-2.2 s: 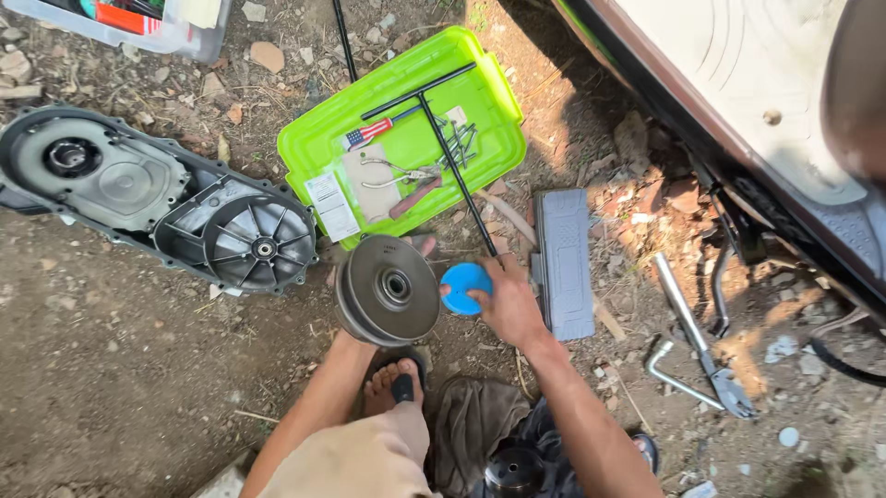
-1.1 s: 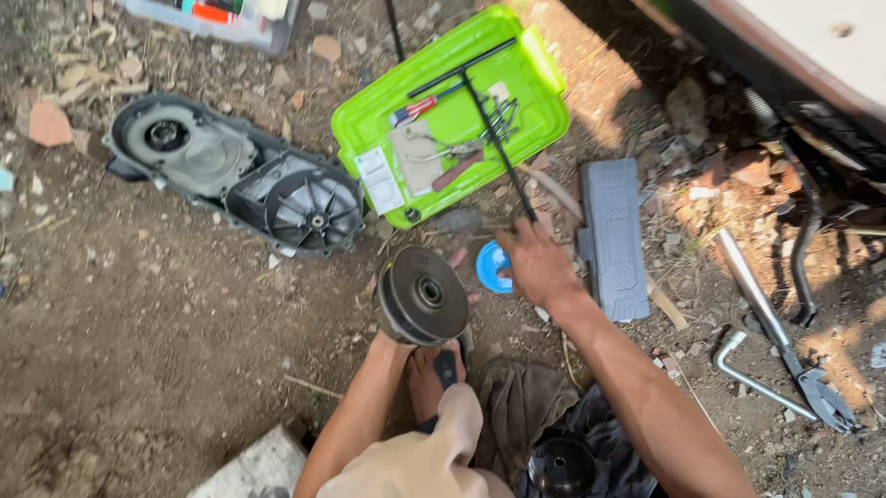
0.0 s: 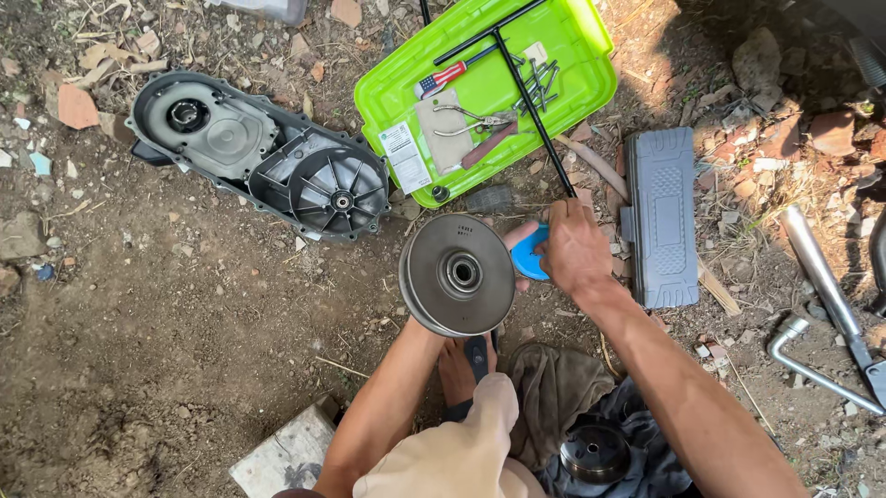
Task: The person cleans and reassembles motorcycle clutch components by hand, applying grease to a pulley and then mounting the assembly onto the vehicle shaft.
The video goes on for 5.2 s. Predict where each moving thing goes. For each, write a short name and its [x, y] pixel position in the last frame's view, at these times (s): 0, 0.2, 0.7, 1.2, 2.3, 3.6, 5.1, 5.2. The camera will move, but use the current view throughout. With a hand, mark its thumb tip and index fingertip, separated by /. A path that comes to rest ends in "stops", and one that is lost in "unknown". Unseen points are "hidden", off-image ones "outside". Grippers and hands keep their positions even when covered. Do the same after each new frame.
round metal clutch pulley: [458, 275] [468, 260] [468, 246] [451, 248] [464, 258] [498, 274] stops
blue grease tub lid: [533, 253] [541, 246] [643, 196] [609, 211] stops
blue grease tub: [533, 257] [538, 252] [570, 242] stops
left hand: [468, 251]/[494, 234] [470, 221]/[506, 216] [403, 219]/[475, 193] [401, 220]/[449, 211] [404, 223]/[461, 216] [449, 218]/[508, 229] [453, 229]/[512, 219] [454, 230]/[508, 221]
right hand: [543, 252]/[557, 221] [544, 247]/[562, 228] [640, 218]/[654, 217] [525, 275]/[544, 242] [520, 280]/[528, 263] [564, 317]/[534, 278] [537, 322]/[526, 286] [538, 321]/[525, 286]

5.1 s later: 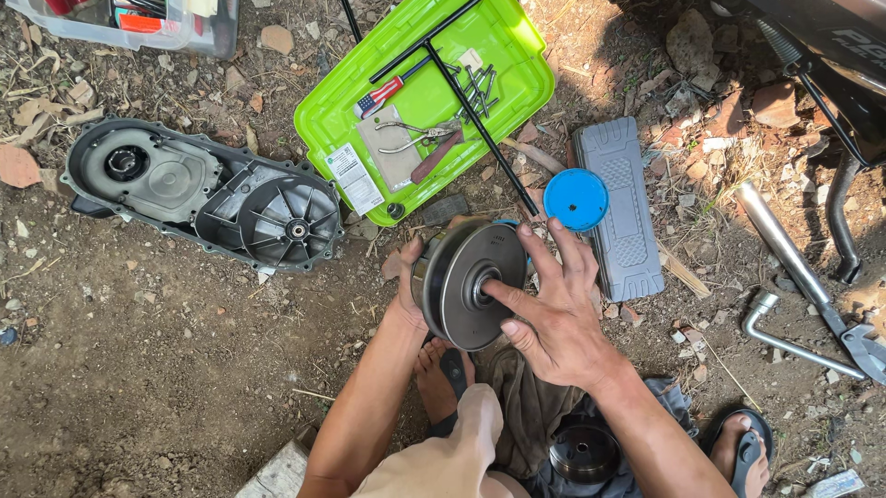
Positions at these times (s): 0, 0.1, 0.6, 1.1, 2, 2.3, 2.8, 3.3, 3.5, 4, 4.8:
round metal clutch pulley: [471, 284] [471, 284] [470, 283] [466, 277] [481, 285] [486, 283] [420, 234] [434, 264] [441, 264] [444, 252] [481, 263]
left hand: [412, 239]/[476, 220] [414, 240]/[473, 222] [418, 244]/[476, 222] [408, 232]/[467, 235] [404, 246]/[494, 250] [422, 237]/[499, 245] [347, 244]/[431, 212] [366, 240]/[422, 221] [367, 243]/[429, 223] [373, 234]/[431, 216] [417, 227]/[469, 225]
right hand: [499, 326]/[490, 288] [500, 324]/[489, 288] [499, 317]/[485, 290] [532, 309]/[510, 281] [515, 319]/[498, 293] [526, 322]/[508, 299] [561, 274]/[549, 243] [496, 283]/[515, 242] [500, 280]/[512, 245] [510, 283]/[515, 261] [582, 323]/[504, 266]

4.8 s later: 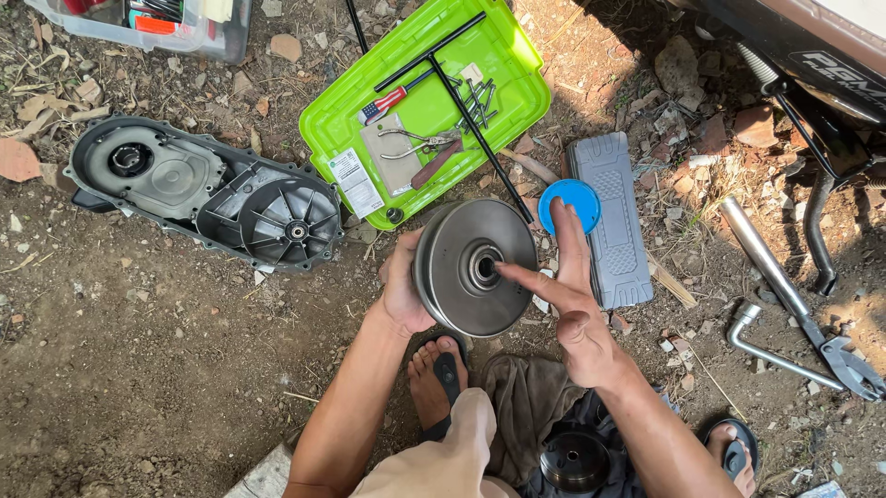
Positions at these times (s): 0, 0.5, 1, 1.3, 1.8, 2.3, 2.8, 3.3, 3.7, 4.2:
round metal clutch pulley: [476, 267] [480, 273] [479, 278] [479, 278] [477, 277] [467, 277] [416, 282] [417, 271] [421, 274] [437, 265]
left hand: [414, 230]/[465, 230] [425, 233]/[474, 236] [427, 237]/[476, 244] [428, 239]/[475, 244] [428, 241]/[474, 240] [414, 235]/[465, 243] [397, 225]/[455, 226] [378, 229]/[430, 227] [365, 231]/[413, 224] [367, 236]/[423, 225]
right hand: [579, 316]/[501, 267] [539, 335]/[498, 276] [544, 339]/[512, 288] [531, 346]/[496, 286] [531, 316]/[491, 281] [578, 307]/[519, 277] [554, 268]/[539, 234] [502, 282]/[501, 252] [493, 281]/[497, 267] [504, 283]/[509, 254]

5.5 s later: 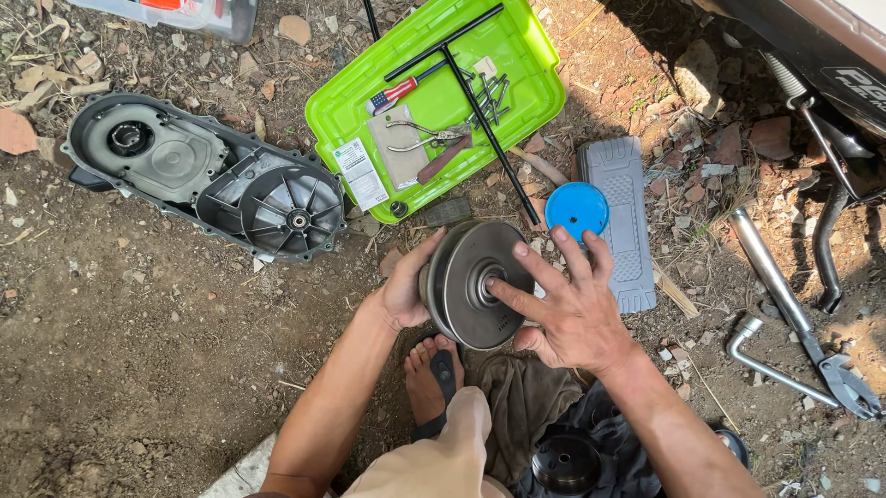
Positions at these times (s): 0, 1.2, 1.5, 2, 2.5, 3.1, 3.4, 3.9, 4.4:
round metal clutch pulley: [479, 284] [481, 282] [481, 283] [479, 280] [477, 274] [456, 275] [444, 278] [426, 309] [448, 334]
left hand: [437, 232]/[480, 242] [446, 233]/[482, 242] [443, 234]/[483, 242] [439, 236]/[476, 234] [434, 237]/[474, 236] [442, 234]/[487, 245] [417, 237]/[461, 238] [373, 286]/[421, 274] [394, 318]/[430, 312]
right hand: [510, 335]/[492, 286] [508, 331]/[500, 290] [523, 330]/[516, 294] [525, 340]/[498, 292] [586, 287]/[526, 246] [614, 309]/[529, 269] [701, 269]/[601, 269] [553, 387]/[528, 363] [522, 364]/[512, 354]

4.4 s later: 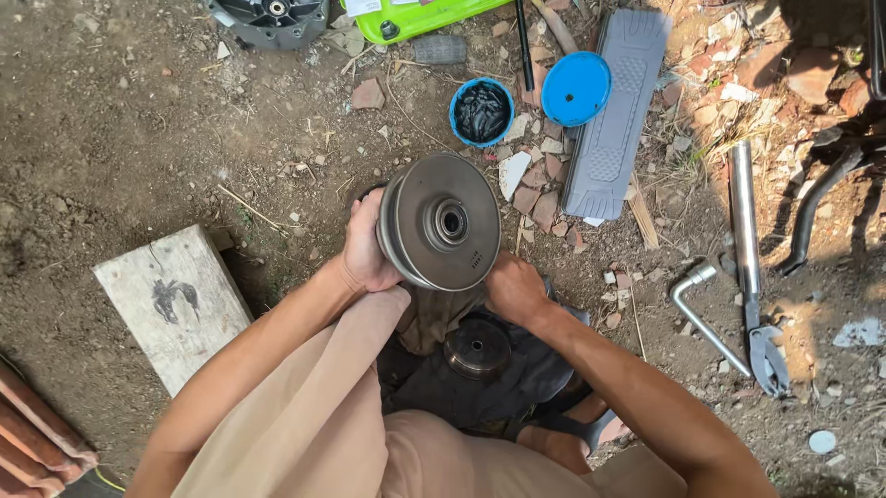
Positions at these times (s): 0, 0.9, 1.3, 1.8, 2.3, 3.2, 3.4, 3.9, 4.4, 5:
round metal clutch pulley: [440, 221] [434, 222] [432, 220] [429, 215] [407, 206] [398, 200] [402, 200] [404, 197] [400, 196] [382, 185]
blue grease tub lid: [576, 89] [576, 89] [576, 89] [576, 89] [539, 102] [491, 109] [482, 117] [480, 124] [461, 113] [479, 90]
blue grease tub: [482, 112] [482, 112] [482, 112] [482, 112] [482, 112] [482, 112] [483, 141] [480, 133] [471, 102] [471, 102]
left hand: [388, 187]/[428, 193] [383, 190]/[423, 196] [383, 189]/[425, 192] [380, 187]/[428, 189] [355, 186]/[409, 181] [339, 183]/[401, 177] [342, 181]/[404, 176] [346, 179]/[408, 172] [338, 175]/[405, 168] [310, 173]/[377, 157]
right hand: [498, 291]/[490, 279] [501, 282]/[489, 270] [456, 292]/[448, 277] [453, 299]/[449, 287] [538, 134]/[548, 37] [477, 141]/[520, 84] [471, 154]/[508, 122] [471, 160]/[496, 117] [440, 140]/[441, 90] [455, 168]/[455, 114]

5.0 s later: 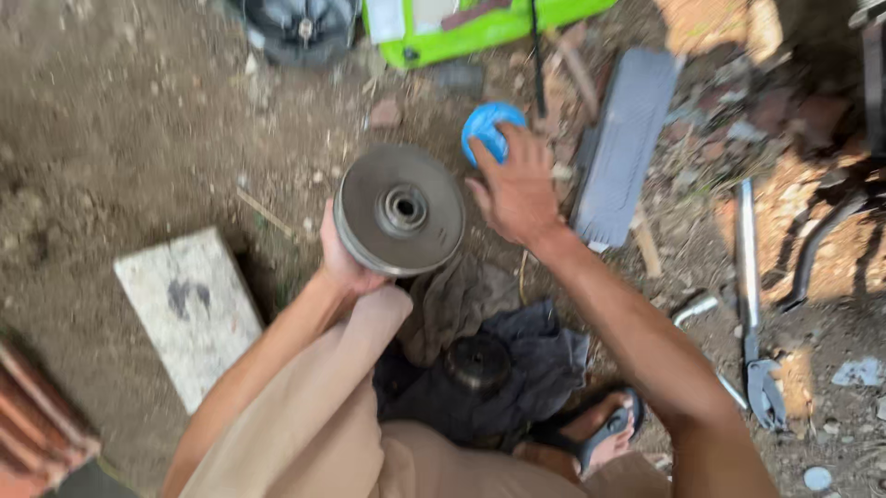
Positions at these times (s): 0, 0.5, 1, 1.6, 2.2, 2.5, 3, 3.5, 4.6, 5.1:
round metal clutch pulley: [400, 210] [421, 234] [425, 245] [536, 238] [720, 434] [820, 420] [848, 381] [881, 382] outside outside
black toothed drive belt: hidden hidden hidden [827, 297] [827, 297] [827, 297] [811, 323] [794, 337] [833, 347] [845, 342]
left hand: [336, 195]/[397, 186] [363, 194]/[425, 201] [372, 202]/[430, 214] [514, 141]/[539, 189] [747, 362]/[732, 387] [823, 366]/[841, 385] [848, 344]/[862, 354] [880, 355]/outside outside outside
right hand: [467, 200]/[471, 152] [466, 301]/[454, 283] [473, 310]/[470, 294] [771, 390]/[719, 399] outside [876, 477]/outside outside [850, 451]/[861, 451] outside outside

